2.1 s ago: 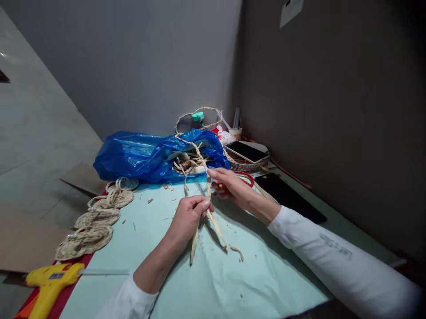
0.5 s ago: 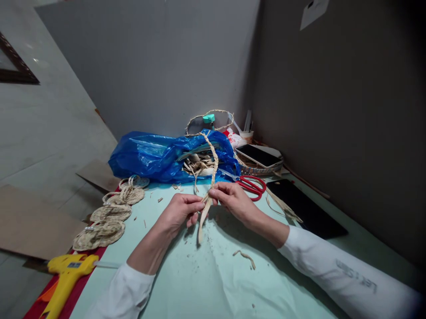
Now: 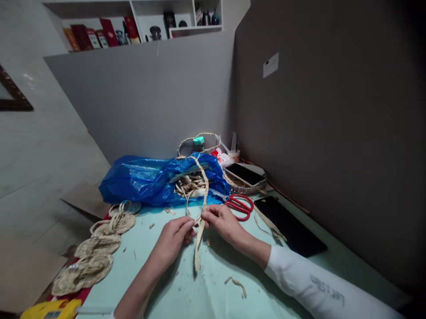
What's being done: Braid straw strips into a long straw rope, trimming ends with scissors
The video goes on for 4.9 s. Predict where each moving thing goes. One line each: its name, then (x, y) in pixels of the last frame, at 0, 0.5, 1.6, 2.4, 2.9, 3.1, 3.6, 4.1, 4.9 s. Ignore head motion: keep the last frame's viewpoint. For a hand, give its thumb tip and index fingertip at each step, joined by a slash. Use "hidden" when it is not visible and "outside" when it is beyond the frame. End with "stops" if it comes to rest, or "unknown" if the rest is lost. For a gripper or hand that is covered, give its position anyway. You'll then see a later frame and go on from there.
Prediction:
braided straw rope: (204, 176) (194, 178) (172, 172) (180, 170) stops
left hand: (197, 221)/(197, 231) (203, 232)/(205, 232) (186, 201)/(185, 210) (186, 208)/(189, 212) stops
right hand: (203, 215)/(208, 227) (199, 224)/(202, 237) (215, 180)/(209, 182) (203, 170)/(204, 172) (205, 185)/(203, 185) (205, 178)/(201, 179) (195, 178)/(195, 180) (195, 182)/(193, 184) (192, 187)/(192, 182)

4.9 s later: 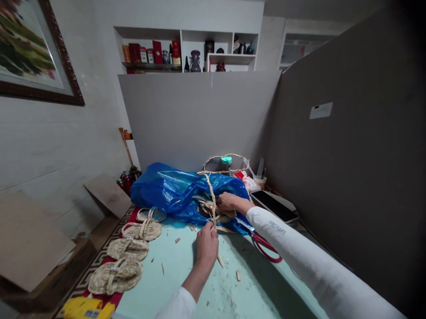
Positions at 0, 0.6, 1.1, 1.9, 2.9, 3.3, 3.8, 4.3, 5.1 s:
braided straw rope: (212, 191) (208, 188) (207, 174) (205, 168) (204, 170) (205, 170) (209, 168) (210, 170) (213, 167)
left hand: (213, 230)/(218, 233) (209, 227)/(213, 231) (202, 201)/(204, 204) (199, 190)/(202, 192) (199, 190)/(201, 193) (200, 191)/(202, 194) (202, 188)/(204, 191) (203, 191)/(205, 193) (209, 186)/(211, 189)
right hand: (217, 206)/(216, 201) (224, 190)/(215, 188) (220, 178)/(213, 173) (223, 181)/(217, 182) (214, 189)/(217, 189) (213, 192)/(214, 190) (216, 187)/(219, 190) (222, 180)/(224, 184) unknown

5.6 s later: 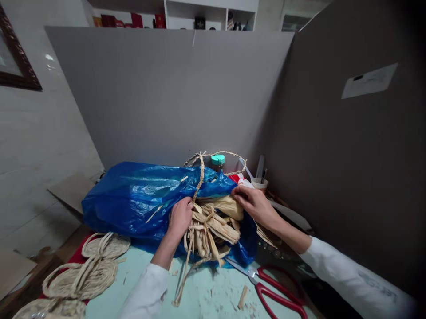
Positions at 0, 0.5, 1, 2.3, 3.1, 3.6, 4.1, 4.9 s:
braided straw rope: (202, 175) (199, 180) (197, 180) (181, 219) (189, 218) (190, 215) (183, 217) (183, 218)
wide pale husk strip: (225, 206) (219, 207) (222, 201) (244, 210) (221, 309) (223, 318) (246, 229) hidden
left hand: (190, 204)/(195, 206) (188, 206)/(193, 207) (189, 209)/(192, 213) (194, 309)/(197, 285) outside/(208, 309) outside/(209, 309) (199, 301)/(192, 305) (201, 304)/(199, 313)
right hand: (236, 197)/(232, 198) (230, 205)/(224, 201) (236, 196)/(229, 195) (255, 217)/(248, 209) outside/(218, 311) outside/(217, 312) (258, 236)/(247, 220) (214, 213)/(214, 207)

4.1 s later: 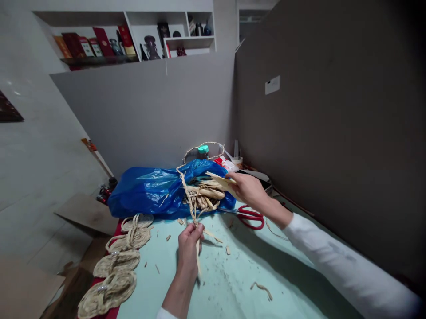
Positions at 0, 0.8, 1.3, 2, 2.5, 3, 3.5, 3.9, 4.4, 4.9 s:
right hand: (231, 185)/(225, 180) (206, 184)/(205, 181) (214, 184)/(214, 183) (211, 188)/(211, 186) (206, 195)/(203, 192) (210, 173)/(209, 170) (216, 182)/(213, 176) (214, 185)/(213, 180) (207, 184)/(208, 180) (212, 184)/(212, 181)

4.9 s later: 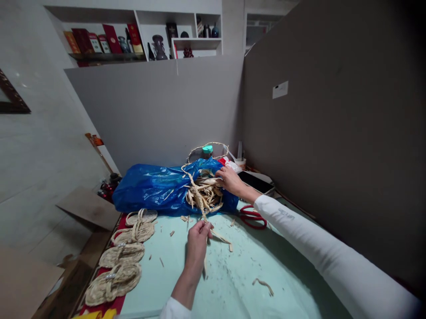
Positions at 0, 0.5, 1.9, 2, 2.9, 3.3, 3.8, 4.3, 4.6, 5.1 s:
right hand: (217, 182)/(217, 180) (217, 188)/(217, 188) (227, 175)/(226, 174) (217, 181)/(212, 178) (219, 179)/(214, 176) (213, 208)/(206, 209) (222, 187)/(220, 189) (223, 198)/(216, 196) (208, 212)/(207, 212) (200, 202)/(196, 200)

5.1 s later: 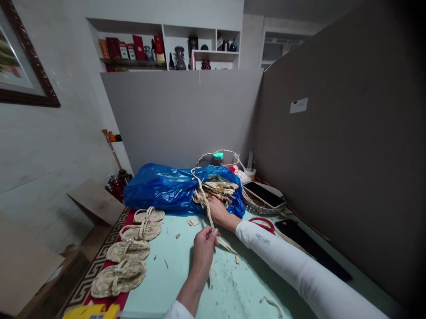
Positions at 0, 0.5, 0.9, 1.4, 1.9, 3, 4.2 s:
right hand: (207, 207)/(204, 205) (221, 211)/(207, 206) (221, 192)/(214, 187) (222, 188)/(221, 183) unknown

